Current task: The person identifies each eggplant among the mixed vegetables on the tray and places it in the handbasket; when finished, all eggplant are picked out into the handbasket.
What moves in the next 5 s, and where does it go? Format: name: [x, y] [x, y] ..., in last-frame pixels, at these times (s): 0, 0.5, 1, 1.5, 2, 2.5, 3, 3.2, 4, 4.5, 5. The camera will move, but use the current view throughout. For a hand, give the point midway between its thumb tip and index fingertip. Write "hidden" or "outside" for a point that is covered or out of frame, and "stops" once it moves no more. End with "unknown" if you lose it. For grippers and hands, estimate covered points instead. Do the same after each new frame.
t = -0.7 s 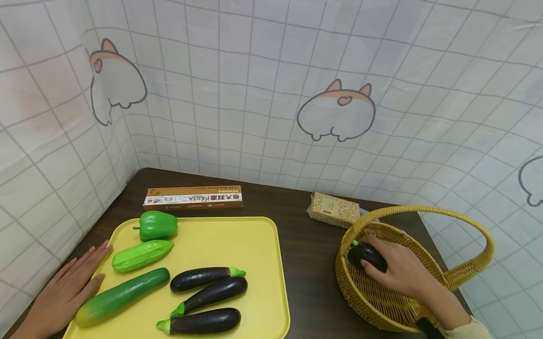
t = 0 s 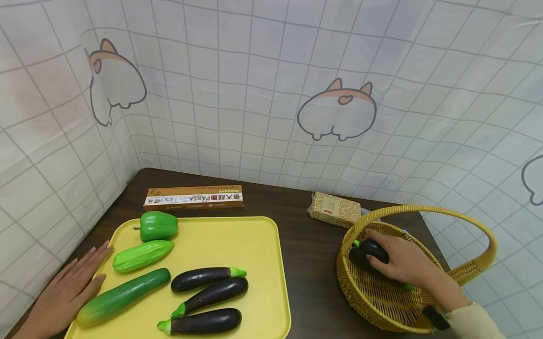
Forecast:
right hand: [359, 247] [358, 245] [362, 241] [370, 239] [367, 250] [353, 259] [332, 251] [320, 250] [275, 249] [245, 252] [222, 254]

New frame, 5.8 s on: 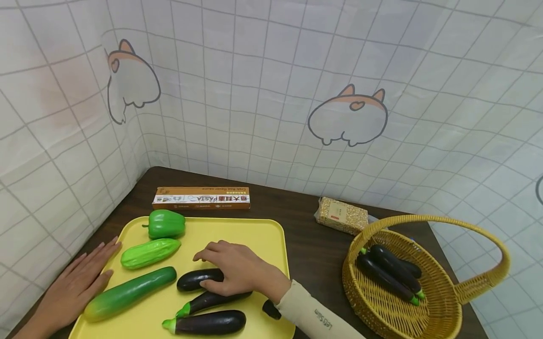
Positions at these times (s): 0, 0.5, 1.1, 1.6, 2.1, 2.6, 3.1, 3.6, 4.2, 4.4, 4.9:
dark purple eggplant: [210, 278] [211, 278] [210, 279] [214, 273] [226, 269] [239, 267] [253, 265] [270, 261] [295, 257] [307, 257] [333, 251]
right hand: [200, 267] [193, 272] [189, 278] [195, 271] [207, 266] [220, 263] [232, 263] [248, 259] [272, 259] [283, 254] [308, 246]

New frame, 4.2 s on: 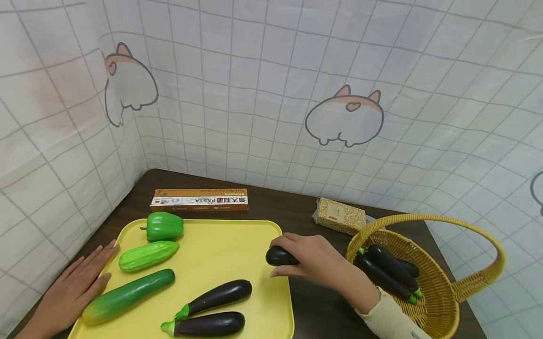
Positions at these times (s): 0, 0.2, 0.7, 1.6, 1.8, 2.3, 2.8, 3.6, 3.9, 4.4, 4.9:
dark purple eggplant: [294, 258] [305, 257] [330, 251] [375, 275] [382, 273] [398, 261] [392, 258] [385, 273] [382, 280] [374, 292] [374, 292]
right hand: [271, 259] [281, 255] [306, 246] [347, 263] [357, 261] [373, 245] [369, 247] [361, 258] [360, 261] stops

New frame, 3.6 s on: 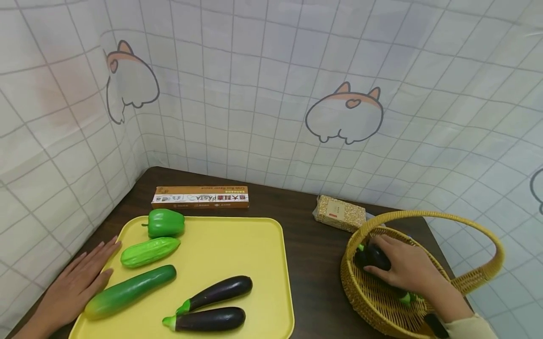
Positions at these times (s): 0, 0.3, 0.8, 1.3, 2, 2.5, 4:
dark purple eggplant: [384, 266] [382, 273] [375, 283] stops
right hand: [362, 254] [360, 257] [360, 257] [359, 260] [333, 265] [296, 262] [216, 283]

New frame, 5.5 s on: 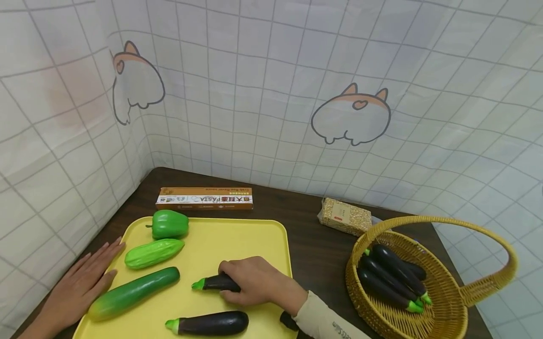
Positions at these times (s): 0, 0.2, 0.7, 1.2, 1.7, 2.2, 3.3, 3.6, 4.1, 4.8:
dark purple eggplant: [231, 282] [234, 281] [240, 276] [250, 275] [267, 266] [305, 264] [359, 251] [370, 253] [385, 263] [400, 271]
right hand: [224, 281] [226, 279] [228, 274] [240, 272] [257, 263] [294, 259] [345, 246] [357, 249] [372, 258] [386, 266]

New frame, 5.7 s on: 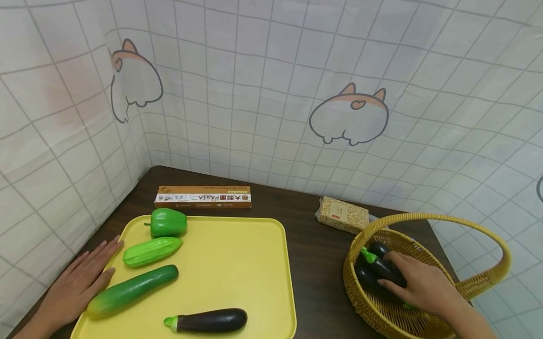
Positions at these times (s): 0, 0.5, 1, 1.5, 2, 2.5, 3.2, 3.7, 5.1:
dark purple eggplant: [209, 321] [209, 321] [209, 321] [209, 321] [209, 321] [209, 321] [209, 321] [209, 321] [209, 332]
right hand: [374, 269] [378, 262] [362, 259] [342, 257] [321, 255] [294, 255] [238, 271] [213, 289] [195, 331]

